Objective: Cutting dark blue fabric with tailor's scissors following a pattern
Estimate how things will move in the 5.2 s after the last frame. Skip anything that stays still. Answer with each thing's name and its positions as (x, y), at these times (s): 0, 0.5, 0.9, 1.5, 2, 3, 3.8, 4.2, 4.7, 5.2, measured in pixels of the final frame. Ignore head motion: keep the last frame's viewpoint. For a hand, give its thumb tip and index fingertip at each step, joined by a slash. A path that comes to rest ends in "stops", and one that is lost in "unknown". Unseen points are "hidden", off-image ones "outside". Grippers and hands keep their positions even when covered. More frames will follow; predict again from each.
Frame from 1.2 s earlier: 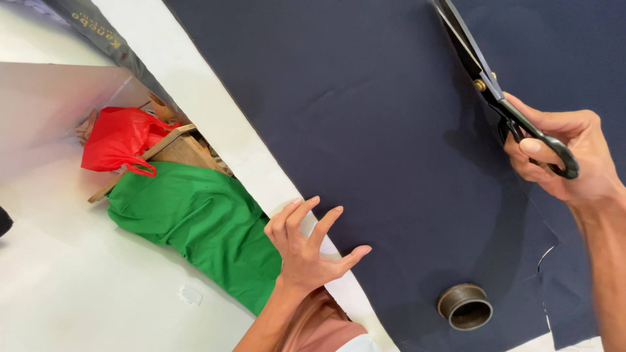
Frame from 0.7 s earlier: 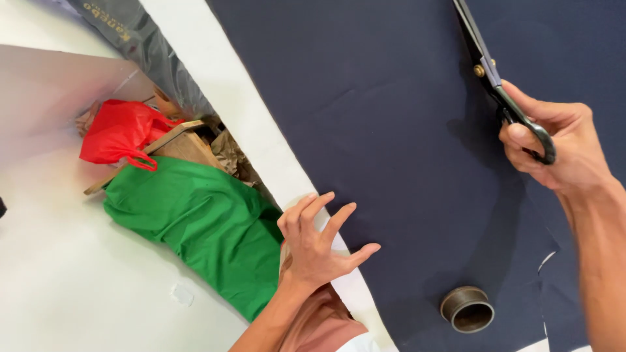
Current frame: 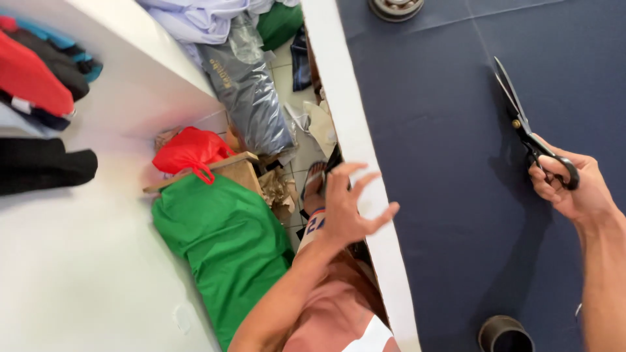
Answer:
black tailor's scissors: (523, 127) (521, 142) (518, 129) (514, 128) (508, 107) (498, 68) (491, 49) (482, 33) (476, 16) (471, 3)
left hand: (396, 204)/(377, 175) (380, 53)/(355, 3) (379, 55)/(351, 6) (380, 49)/(350, 3) (380, 53)/(352, 3) (377, 50)/(348, 4) stops
right hand: (542, 160)/(524, 140) (536, 175)/(524, 152) (532, 162)/(524, 138) (531, 162)/(523, 136) (523, 140)/(516, 117) (517, 97)/(506, 79) (511, 77)/(501, 59) (498, 61)/(491, 43) (490, 44)/(485, 28) (484, 30)/(479, 13)

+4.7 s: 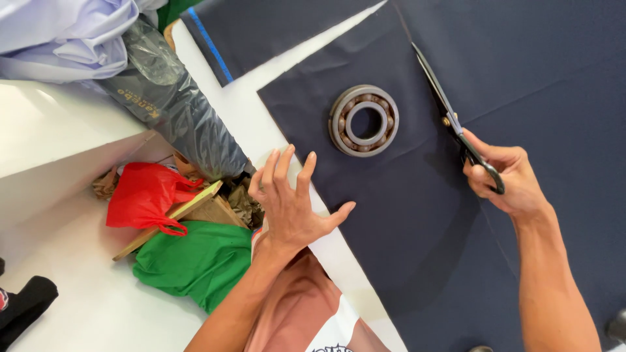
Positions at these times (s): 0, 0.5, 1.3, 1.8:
black tailor's scissors: (454, 123) (447, 107) (441, 91) (434, 85)
right hand: (472, 173)/(463, 132) (465, 154)/(456, 116) (463, 139)/(451, 103) (449, 134)/(442, 96)

